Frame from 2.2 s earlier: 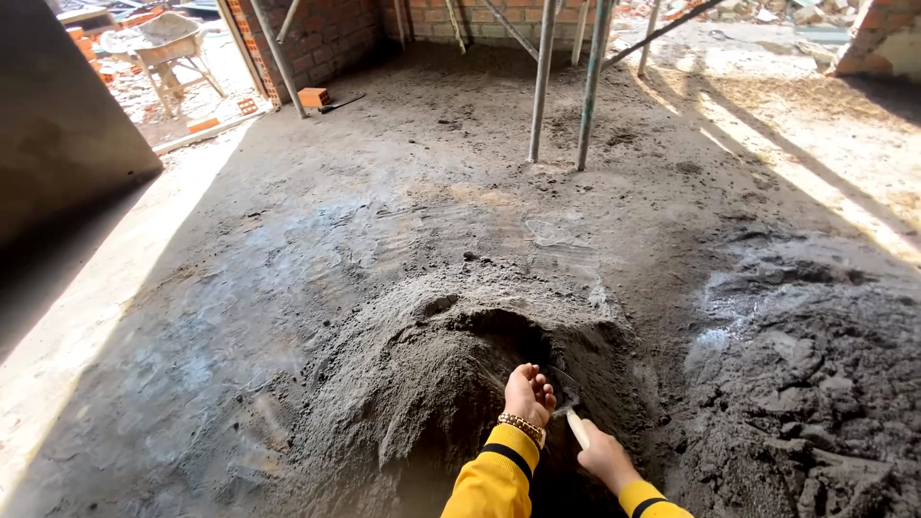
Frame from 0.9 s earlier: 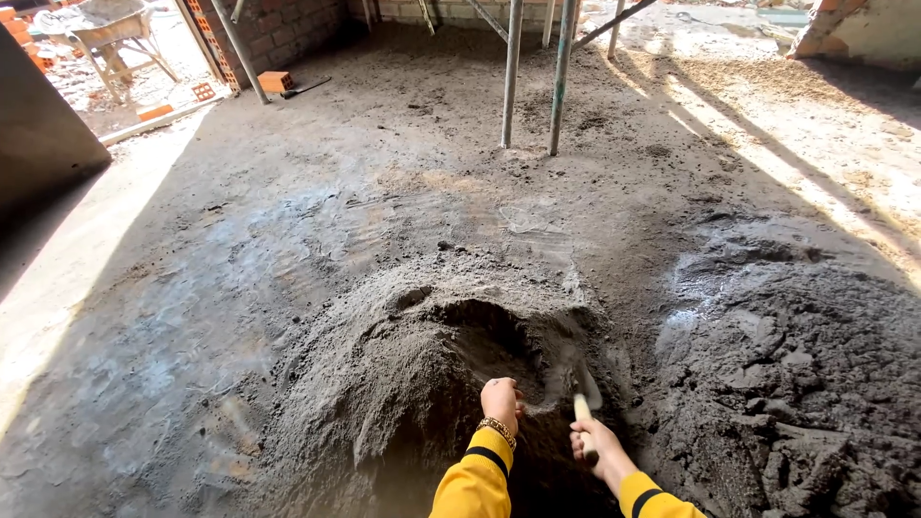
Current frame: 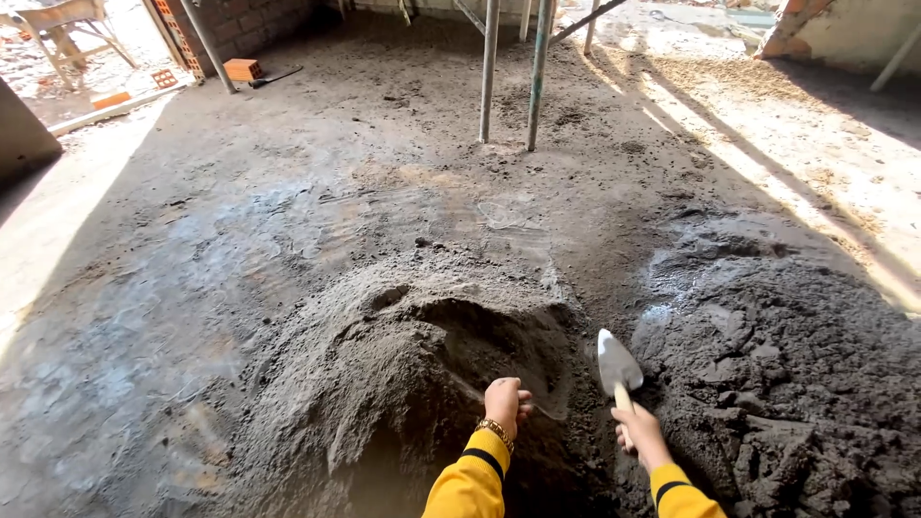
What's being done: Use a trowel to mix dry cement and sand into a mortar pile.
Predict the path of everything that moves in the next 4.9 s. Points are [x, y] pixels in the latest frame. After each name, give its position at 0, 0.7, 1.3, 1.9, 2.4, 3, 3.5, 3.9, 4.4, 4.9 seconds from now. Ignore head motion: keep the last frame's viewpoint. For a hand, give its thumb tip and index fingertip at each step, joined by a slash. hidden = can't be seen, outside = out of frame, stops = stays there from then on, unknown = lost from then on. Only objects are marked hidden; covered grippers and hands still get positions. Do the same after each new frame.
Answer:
steel trowel with wooden handle: [619, 381] [534, 356] [604, 411] [523, 384] [599, 432] [556, 430] [548, 333] [572, 364] [512, 332] [597, 396]
left hand: [513, 383]/[520, 382] [516, 392]/[523, 387] [510, 391]/[516, 388] [504, 389]/[513, 387] [491, 383]/[499, 377] [522, 385]/[531, 376] [489, 377]/[496, 372] [531, 401]/[540, 399] [521, 368]/[531, 371] [544, 395]/[545, 396]
right hand: [615, 409]/[619, 398] [542, 398]/[538, 376] [604, 448]/[603, 434] [542, 433]/[530, 406] [603, 479]/[608, 449] [556, 476]/[553, 459] [556, 383]/[569, 351] [565, 387]/[563, 387] [529, 367]/[532, 346] [594, 435]/[598, 416]

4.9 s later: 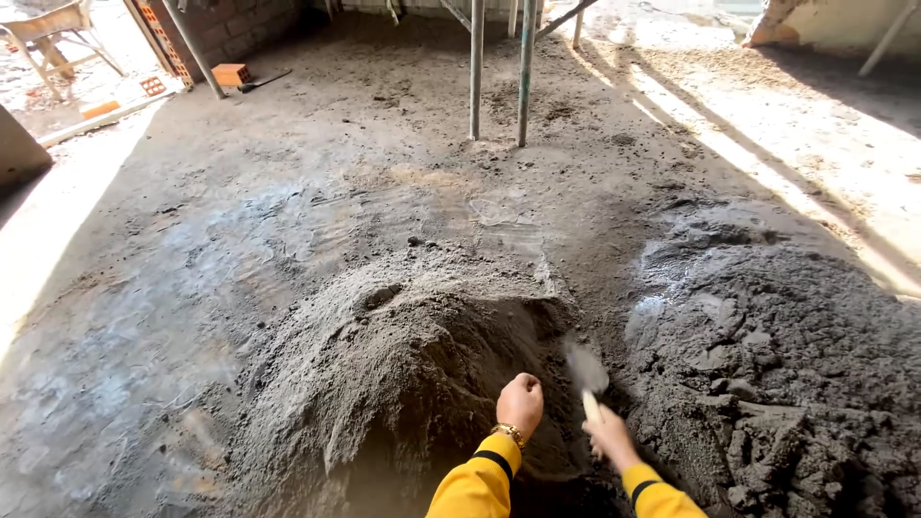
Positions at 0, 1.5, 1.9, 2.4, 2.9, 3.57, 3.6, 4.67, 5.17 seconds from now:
steel trowel with wooden handle: [589, 387] [527, 388] [488, 330] [539, 344] [613, 372] [593, 360] [594, 359] [561, 453] [598, 460]
left hand: [536, 386]/[537, 387] [529, 390]/[519, 404] [499, 348]/[512, 359] [545, 355]/[563, 371] [526, 377]/[533, 382] [531, 379]/[541, 383] [532, 379]/[542, 383] [505, 337]/[519, 335] [507, 329]/[522, 327]
right hand: [585, 425]/[589, 406] [531, 430]/[523, 425] [527, 389]/[509, 351] [582, 382]/[564, 349] [640, 411]/[633, 380] [616, 410]/[613, 383] [615, 411]/[612, 383] [580, 474]/[583, 469] [657, 481]/[649, 471]

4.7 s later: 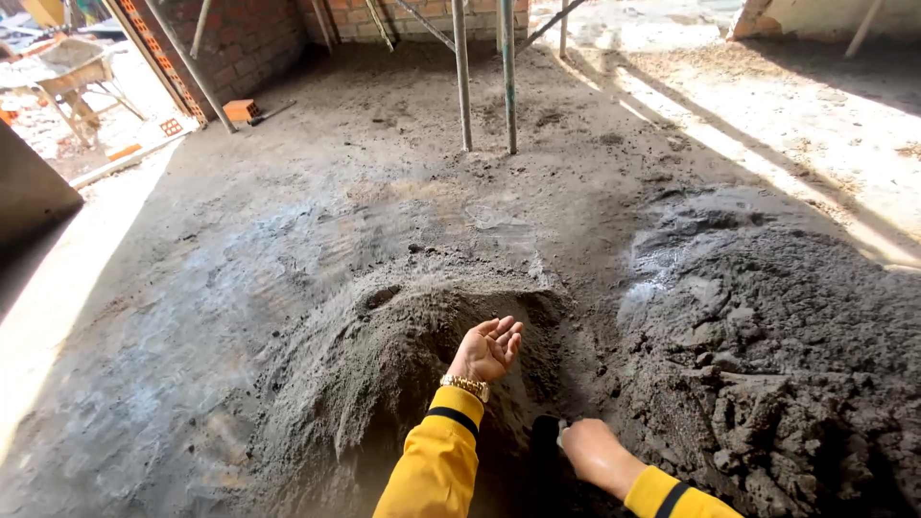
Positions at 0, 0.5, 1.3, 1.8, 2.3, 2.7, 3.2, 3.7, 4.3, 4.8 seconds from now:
steel trowel with wooden handle: [555, 432] [592, 438] [546, 430] [546, 314] [551, 394] [513, 346] [580, 394] [577, 378] [581, 377] [569, 384]
left hand: [496, 323]/[508, 321] [496, 314]/[510, 312] [481, 326]/[493, 322] [482, 347]/[489, 345] [489, 366]/[497, 365] [500, 356]/[506, 355] [529, 381]/[528, 379] [607, 395]/[608, 365] [584, 393]/[581, 379] [569, 390]/[569, 382]
right hand: [574, 450]/[577, 445] [648, 453]/[641, 445] [556, 474]/[556, 478] [582, 366]/[580, 359] [547, 428]/[546, 433] [544, 394]/[546, 388] [591, 432]/[594, 431] [614, 381]/[608, 377] [579, 387]/[581, 374] [573, 386]/[572, 376]

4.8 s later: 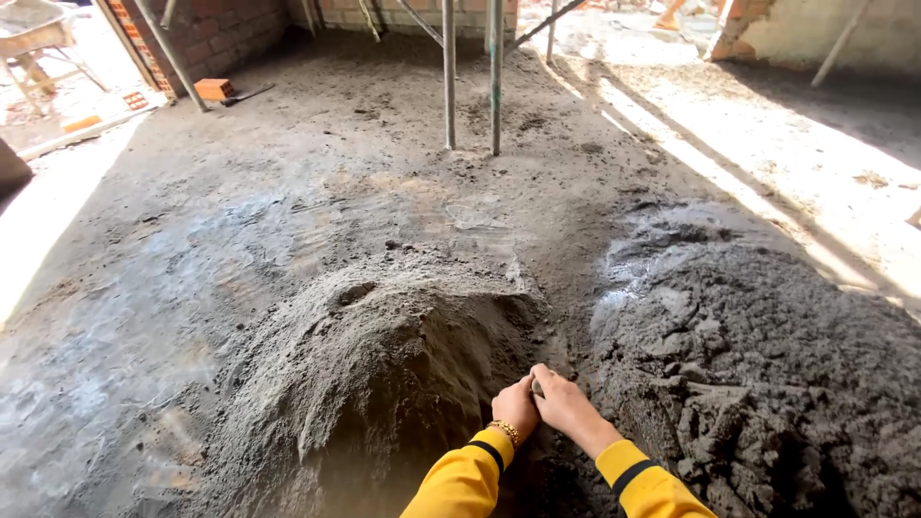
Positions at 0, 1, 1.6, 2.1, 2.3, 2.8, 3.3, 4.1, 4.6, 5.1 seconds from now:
steel trowel with wooden handle: [535, 387] [538, 389] [462, 305] [390, 332] [416, 354] [395, 341] [391, 342] [413, 332] [413, 354] [420, 330]
left hand: [536, 393]/[536, 385] [537, 402]/[534, 395] [487, 299]/[474, 286] [412, 332]/[403, 327] [440, 349]/[439, 343] [426, 327]/[421, 327] [426, 326]/[417, 326] [445, 323]/[442, 320] [437, 354]/[436, 352] [461, 314]/[450, 319]
right hand: [539, 389]/[539, 379] [539, 399]/[543, 387] [492, 336]/[513, 286] [431, 355]/[434, 316] [419, 364]/[427, 315] [407, 350]/[398, 322] [398, 351]/[405, 318] [418, 334]/[430, 317] [413, 358]/[428, 348] [449, 318]/[469, 314]

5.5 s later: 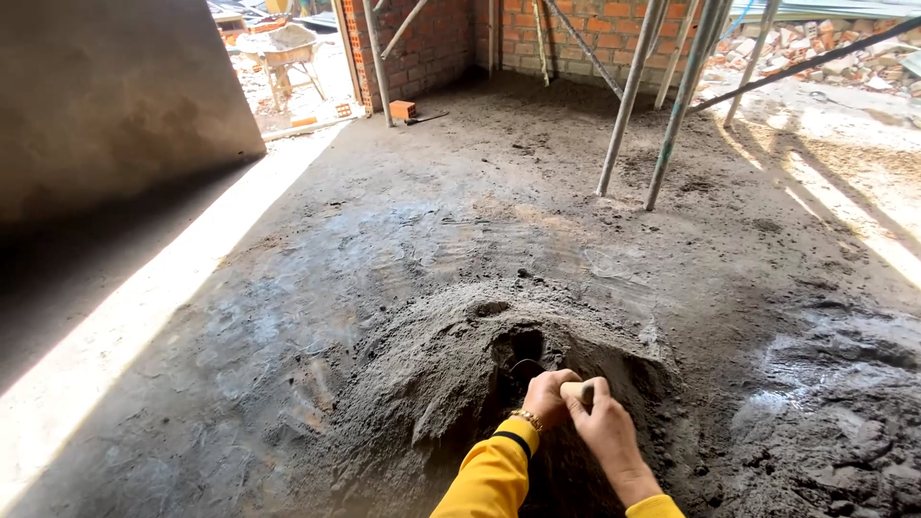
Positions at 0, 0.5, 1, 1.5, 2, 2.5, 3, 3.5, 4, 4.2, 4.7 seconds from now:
steel trowel with wooden handle: [555, 384] [577, 352] [554, 384] [571, 374] [595, 379] [571, 381] [590, 364] [559, 377] [603, 354] [597, 369] [606, 370]
left hand: [576, 401]/[579, 387] [621, 350]/[607, 349] [578, 390]/[570, 388] [587, 379]/[587, 370] [609, 388]/[604, 384] [585, 386]/[580, 381] [614, 365]/[607, 361] [574, 386]/[574, 375] [624, 339]/[621, 347] [600, 359]/[606, 370] [621, 357]/[625, 367]
right hand: [568, 398]/[586, 396] [606, 355]/[623, 348] [564, 393]/[582, 385] [571, 384]/[590, 375] [597, 386]/[614, 382] [580, 387]/[595, 383] [602, 368]/[620, 364] [568, 398]/[586, 390] [605, 351]/[628, 340] [592, 372]/[611, 364] [606, 365]/[621, 354]

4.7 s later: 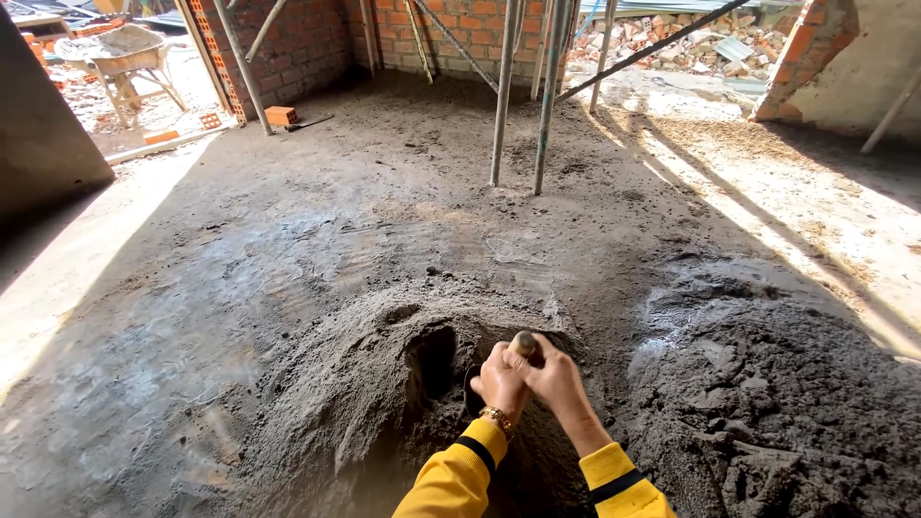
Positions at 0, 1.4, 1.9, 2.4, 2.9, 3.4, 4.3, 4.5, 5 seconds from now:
steel trowel with wooden handle: [507, 363] [475, 389] [504, 355] [473, 383] [518, 345] [482, 379] [486, 385] [500, 382] [527, 392]
left hand: [518, 347]/[524, 355] [487, 387]/[489, 388] [519, 337]/[520, 342] [483, 383]/[480, 383] [532, 342]/[529, 349] [499, 376]/[504, 378] [500, 386]/[500, 391] [521, 391]/[516, 392] [534, 396]/[531, 395]
right hand: [504, 359]/[517, 345] [479, 400]/[483, 391] [505, 353]/[511, 336] [481, 390]/[492, 363] [522, 340]/[535, 330] [486, 386]/[496, 374] [492, 393]/[507, 388] [514, 383]/[530, 382] [534, 385]/[550, 394]

